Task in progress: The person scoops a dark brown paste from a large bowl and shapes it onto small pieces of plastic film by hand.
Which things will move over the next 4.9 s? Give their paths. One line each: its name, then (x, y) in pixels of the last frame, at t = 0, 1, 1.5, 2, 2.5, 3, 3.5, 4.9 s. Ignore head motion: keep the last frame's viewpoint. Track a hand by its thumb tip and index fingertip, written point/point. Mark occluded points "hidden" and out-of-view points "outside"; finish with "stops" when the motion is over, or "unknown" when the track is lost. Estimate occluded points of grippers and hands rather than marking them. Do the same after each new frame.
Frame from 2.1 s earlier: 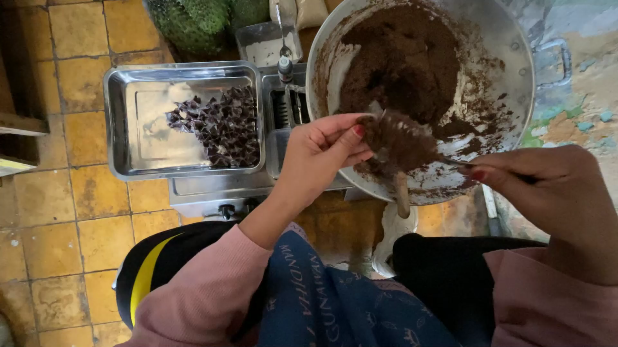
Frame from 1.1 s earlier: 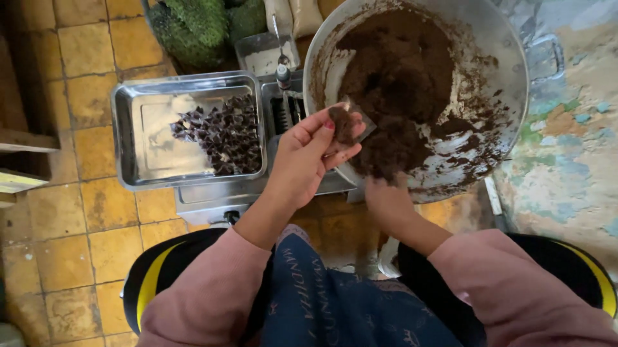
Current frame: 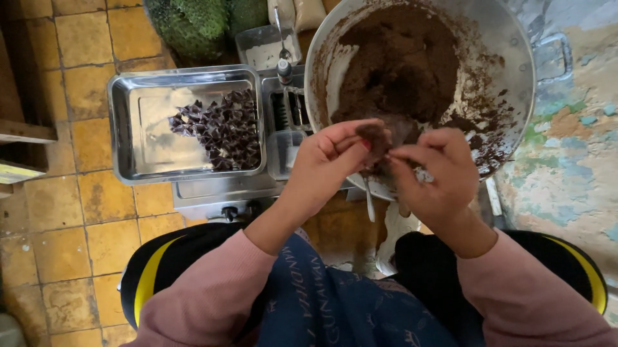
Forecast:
metal spoon: (367, 186) (367, 186) (367, 186) (367, 186) (367, 186) (367, 186) (367, 186) (457, 163)
small plastic film with brown paste: (378, 140) (381, 133) (383, 138) (379, 140) (377, 134) (377, 140) (381, 140) (398, 161)
left hand: (363, 144)/(378, 122) (366, 151)/(380, 130) (361, 151)/(381, 132) (347, 132)/(371, 133) (341, 127)/(368, 127) (349, 129)/(372, 127) (349, 130)/(372, 125) (388, 161)/(400, 150)
right hand: (392, 156)/(400, 152) (398, 153)/(414, 139) (404, 153)/(411, 150) (404, 160)/(406, 159) (400, 153)/(415, 146) (407, 153)/(408, 153) (430, 139)/(431, 129) (476, 177)/(471, 164)

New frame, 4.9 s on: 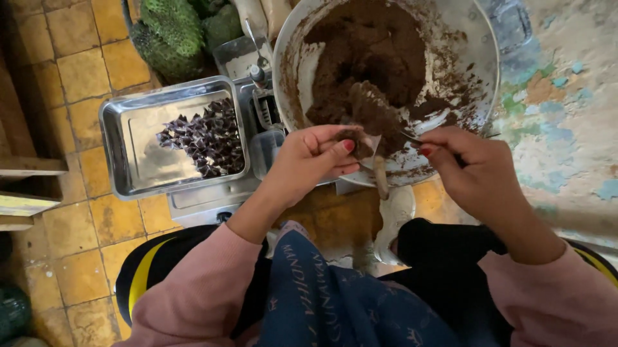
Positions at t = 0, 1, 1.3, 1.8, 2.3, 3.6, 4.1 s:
metal spoon: (410, 137) (351, 171) stops
small plastic film with brown paste: (357, 144) (335, 127) (334, 120) (333, 122) (319, 111) (321, 113) (319, 122)
left hand: (346, 144)/(359, 132) (318, 124)/(332, 113) (317, 121)/(331, 107) (317, 125)/(327, 110) (309, 116)/(320, 105) (309, 126)/(314, 116) (306, 139)/(311, 125)
right hand: (430, 148)/(425, 137) (360, 191)/(360, 164) (383, 134)/(378, 124) (360, 127)/(352, 125) (333, 145)/(331, 121) (338, 128)/(347, 116) (337, 124)/(337, 127)

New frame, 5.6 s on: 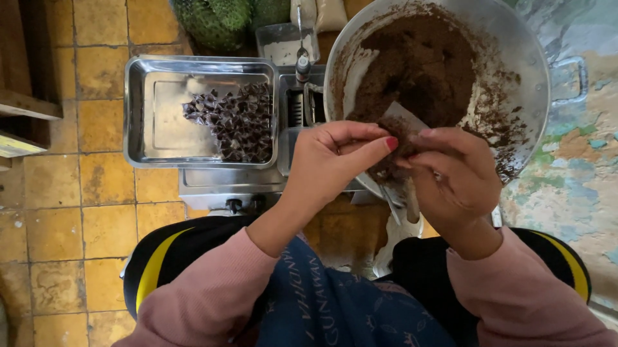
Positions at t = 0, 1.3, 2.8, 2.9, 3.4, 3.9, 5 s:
small plastic film with brown paste: (399, 129) (390, 132) (384, 131) (384, 133) (376, 129) (380, 121) (382, 127)
left hand: (382, 146)/(384, 136) (369, 140)/(375, 137) (364, 137)/(363, 133) (364, 138)/(364, 134) (363, 134)/(364, 134) (358, 128)/(361, 126) (374, 145)/(372, 127)
right hand: (413, 152)/(419, 157) (395, 159)/(398, 154) (396, 158)/(399, 157) (398, 155)/(400, 157) (388, 156)/(391, 153) (387, 152)/(396, 153) (391, 151)/(392, 145)

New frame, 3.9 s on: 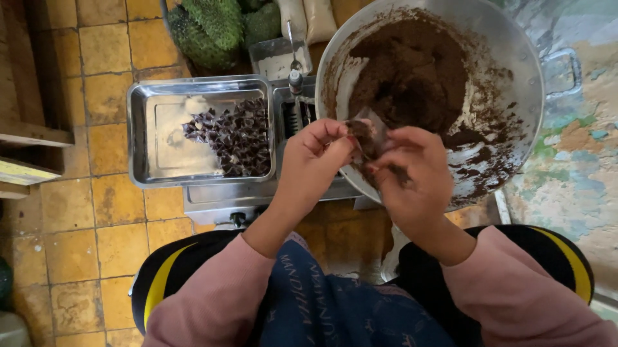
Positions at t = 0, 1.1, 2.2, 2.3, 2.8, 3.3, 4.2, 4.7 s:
metal spoon: (381, 198) (381, 198) (381, 198) (381, 198) (381, 198) (396, 185) (446, 142) (428, 157)
small plastic film with brown paste: (365, 133) (366, 139) (385, 140) (386, 141) (379, 138) (368, 149) (384, 148) (387, 157)
left hand: (345, 140)/(348, 138) (359, 157)/(356, 140) (370, 155)/(365, 130) (371, 156)/(366, 130) (359, 144)/(365, 125) (350, 149)/(359, 136) (368, 147)/(377, 140) (371, 149)/(378, 144)
right hand: (375, 162)/(382, 163) (377, 161)/(377, 155) (392, 154)/(402, 151) (394, 153)/(405, 150) (414, 148)/(419, 142) (387, 203)/(386, 201) (441, 163)/(447, 151) (429, 175)/(428, 161)

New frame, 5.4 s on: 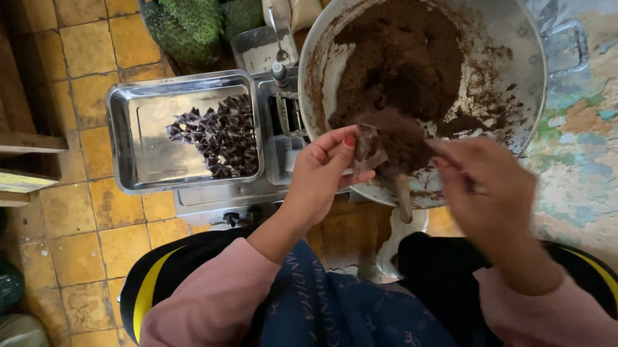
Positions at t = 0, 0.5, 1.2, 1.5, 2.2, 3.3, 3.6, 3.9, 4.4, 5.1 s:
metal spoon: (432, 147) (451, 151) (441, 160) (434, 163) (440, 153) (366, 189) stops
small plastic film with brown paste: (369, 147) (359, 141) (362, 149) (365, 150) (377, 144) (367, 139) (363, 144) (354, 133) (349, 136) (353, 160)
left hand: (349, 142)/(361, 134) (343, 130)/(360, 121) (347, 137)/(361, 126) (352, 139)/(365, 128) (357, 150)/(367, 135) (349, 150)/(362, 122) (347, 143)/(361, 118) (341, 132)/(347, 92) (328, 142)/(339, 106) (336, 162)/(345, 143)
right hand: (445, 153)/(442, 138) (473, 158)/(470, 145) (453, 166)/(454, 161) (445, 166)/(444, 164) (456, 160)/(453, 146) (369, 201)/(365, 178) (387, 167)/(387, 154) (357, 167)/(377, 136) (376, 146)/(377, 149) (377, 156)/(380, 145)

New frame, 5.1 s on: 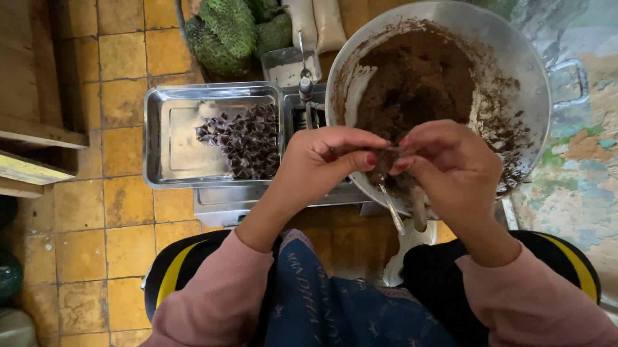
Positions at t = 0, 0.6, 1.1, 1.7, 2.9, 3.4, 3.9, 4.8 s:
small plastic film with brown paste: (387, 157) (396, 164) (399, 159) (395, 136) (394, 139) (394, 140) (391, 147) (366, 147)
left hand: (371, 158)/(381, 142) (378, 162)/(391, 149) (393, 170)/(403, 133) (384, 139)/(368, 94) (380, 152)/(377, 139) (379, 151)/(380, 137) (378, 156)/(382, 141) (352, 162)/(357, 140)
right hand: (409, 155)/(413, 144) (407, 162)/(409, 139) (406, 167)/(410, 149) (411, 152)/(410, 141) (399, 154)/(403, 127) (405, 149)/(407, 131) (400, 155)/(404, 140) (375, 161)/(375, 142)

